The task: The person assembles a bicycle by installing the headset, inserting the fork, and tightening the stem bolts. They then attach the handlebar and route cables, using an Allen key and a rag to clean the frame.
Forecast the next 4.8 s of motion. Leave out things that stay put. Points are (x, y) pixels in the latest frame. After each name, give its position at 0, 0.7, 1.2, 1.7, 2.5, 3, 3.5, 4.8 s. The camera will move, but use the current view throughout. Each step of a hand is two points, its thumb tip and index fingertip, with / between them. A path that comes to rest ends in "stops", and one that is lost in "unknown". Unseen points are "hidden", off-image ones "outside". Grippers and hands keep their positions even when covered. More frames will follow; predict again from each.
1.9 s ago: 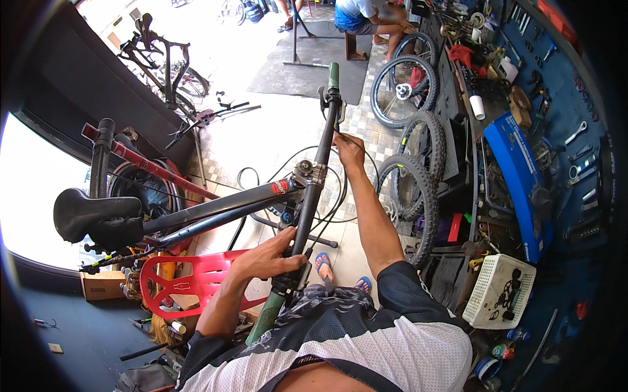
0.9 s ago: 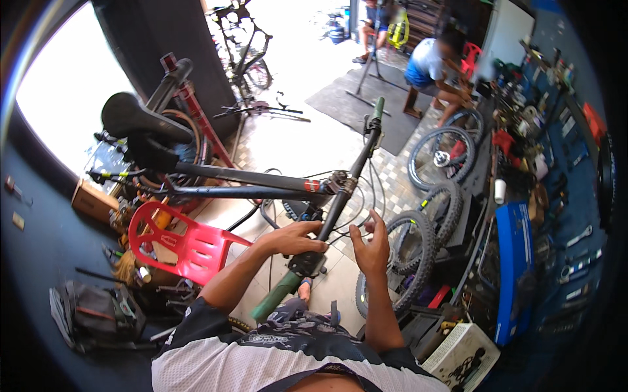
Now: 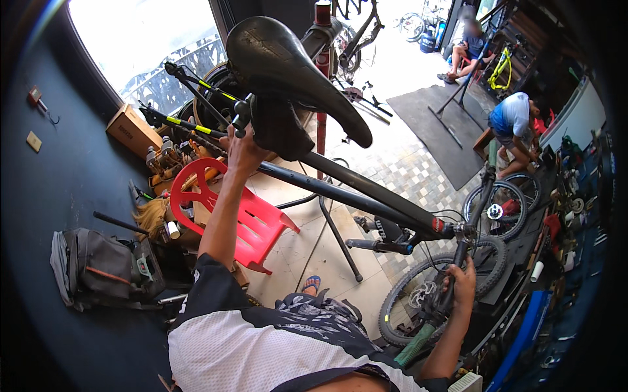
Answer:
black bicycle frame with fork and handlebar: (339, 186) (342, 134) (363, 121) (364, 108) (372, 84) (395, 84) (388, 102) (387, 106)
left hand: (272, 146)/(259, 125) (304, 102)/(289, 97) (291, 96)/(276, 89) (282, 113)/(269, 102) (335, 72)/(321, 67) (355, 91)/(342, 90) (381, 91)/(365, 81) (438, 193)/(454, 207)
right hand: (452, 266)/(464, 252) (471, 166)/(472, 165) (467, 142)/(464, 139) (456, 105)/(453, 103) (450, 65)/(443, 61) (454, 70)/(448, 64) (453, 75)/(449, 71) (451, 200)/(457, 179)

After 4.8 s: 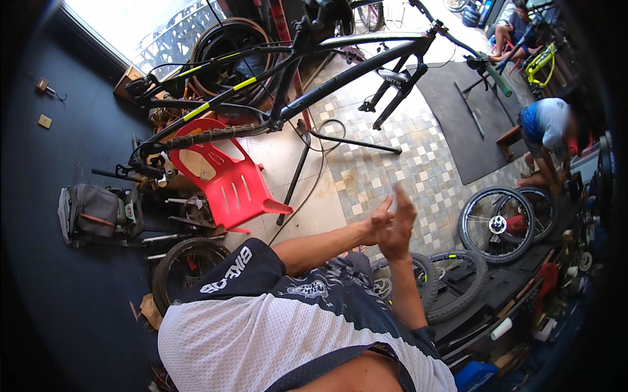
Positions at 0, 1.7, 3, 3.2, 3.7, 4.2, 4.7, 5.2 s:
black bicycle frame with fork and handlebar: (289, 73) (289, 73) (289, 73) (289, 73) (289, 73) (289, 73) (274, 108) (267, 102)
dark olive rag: hidden hidden (223, 391) outside outside (266, 263) (302, 209) (281, 201)
left hand: (389, 194)/(410, 216) (317, 296)/(309, 284) (302, 353)/(314, 352) (300, 338)/(313, 336) (267, 353)/(287, 368) (264, 244)/(271, 229) (236, 132)/(219, 123) (226, 126)/(204, 107)
right hand: (374, 215)/(397, 188) (304, 348)/(310, 339) outside outside (243, 391)/outside (279, 270)/(281, 272) (303, 224)/(307, 199) (275, 212)/(281, 191)

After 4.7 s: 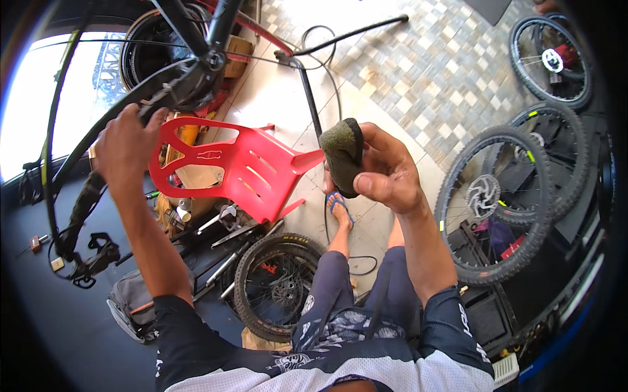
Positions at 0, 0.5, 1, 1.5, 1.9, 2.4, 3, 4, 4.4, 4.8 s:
black bicycle frame with fork and handlebar: (182, 34) (191, 45) (202, 40) (198, 33) (197, 31) (206, 39) (205, 38) (198, 41) (205, 38) (205, 37)
dark olive rag: (342, 155) (305, 154) (241, 78) (255, 104) (294, 64) (298, 90) (333, 127) (282, 85) (298, 86) (284, 80)
left hand: (162, 112)/(136, 122) (150, 117)/(110, 123) (158, 114)/(130, 140) (167, 112)/(139, 137) (167, 108)/(139, 133) (160, 109)/(135, 132) (161, 108)/(135, 134) (155, 118)/(130, 144) (161, 114)/(135, 141) (164, 111)/(138, 137)
right hand: (363, 184)/(338, 127) (307, 176)/(296, 141) (245, 93)/(236, 70) (224, 86)/(212, 68) (236, 77)/(223, 72) (295, 89)/(284, 76) (312, 132)/(324, 119) (221, 92)/(217, 83) (235, 89)/(229, 79) (227, 86)/(220, 77)

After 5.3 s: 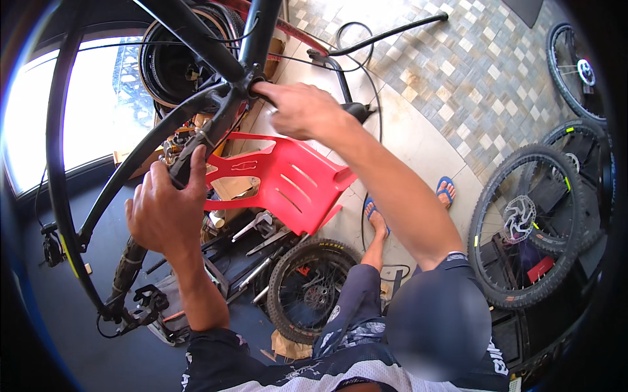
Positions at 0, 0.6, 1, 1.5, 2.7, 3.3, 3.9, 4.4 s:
black bicycle frame with fork and handlebar: (224, 61) (223, 63) (220, 70) (206, 76) (199, 81) (195, 84) (200, 78) (201, 75)
dark olive rag: (353, 112) (361, 146) (304, 98) (304, 103) (312, 110) (289, 90) (292, 124) (347, 117)
left hand: (199, 150)/(170, 182) (200, 146)/(171, 177) (201, 147)/(172, 171) (204, 146)/(178, 174) stops
right hand: (280, 116)/(267, 97) (358, 145)/(358, 123) (301, 94)/(310, 87) (298, 101)/(294, 69) (309, 110)/(294, 78) (295, 99)/(276, 77) (295, 96)/(276, 76) (301, 103)/(284, 58)

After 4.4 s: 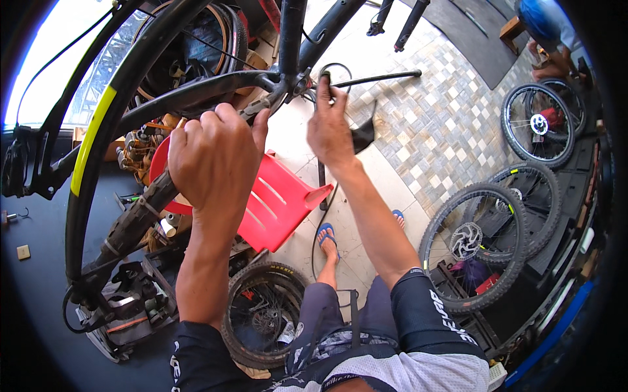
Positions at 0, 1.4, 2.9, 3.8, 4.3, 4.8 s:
black bicycle frame with fork and handlebar: (289, 54) (284, 69) (306, 57) (309, 50) (302, 52) (299, 52)
dark olive rag: (357, 132) (355, 115) (302, 104) (315, 106) (353, 124) (302, 92)
right hand: (317, 114)/(324, 74) (308, 119)/(292, 98) (302, 131)/(303, 95) (301, 131)/(311, 94) (324, 108)/(321, 72) (300, 109)/(308, 68)

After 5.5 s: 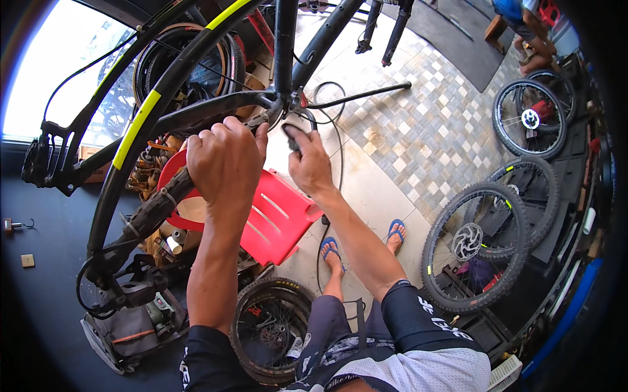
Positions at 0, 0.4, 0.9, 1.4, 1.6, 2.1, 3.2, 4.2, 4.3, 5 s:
black bicycle frame with fork and handlebar: (284, 61) (281, 52) (252, 32) (267, 46) (267, 46) (267, 46) (237, 46) (191, 44) (191, 43) (179, 50)
dark olive rag: (293, 137) (307, 148) (347, 219) (374, 247) (382, 250) (369, 261) (222, 179) (291, 108) (299, 96) (282, 105)
left hand: (259, 127)/(232, 141) (262, 127)/(232, 141) (289, 132)/(267, 123) (361, 269)/(370, 234) (367, 259)/(360, 242) (326, 263)/(331, 232) (233, 165)/(234, 161) (295, 103)/(312, 97) (296, 105)/(313, 98) (267, 100)/(270, 93)
right hand: (297, 151)/(291, 122) (304, 115)/(296, 93) (338, 214)/(336, 194) (383, 258)/(384, 248) (401, 247)/(401, 234) (432, 220)/(430, 205) (376, 95)/(394, 46) (181, 101)/(259, 61) (178, 103)/(258, 66) (176, 96)/(217, 85)

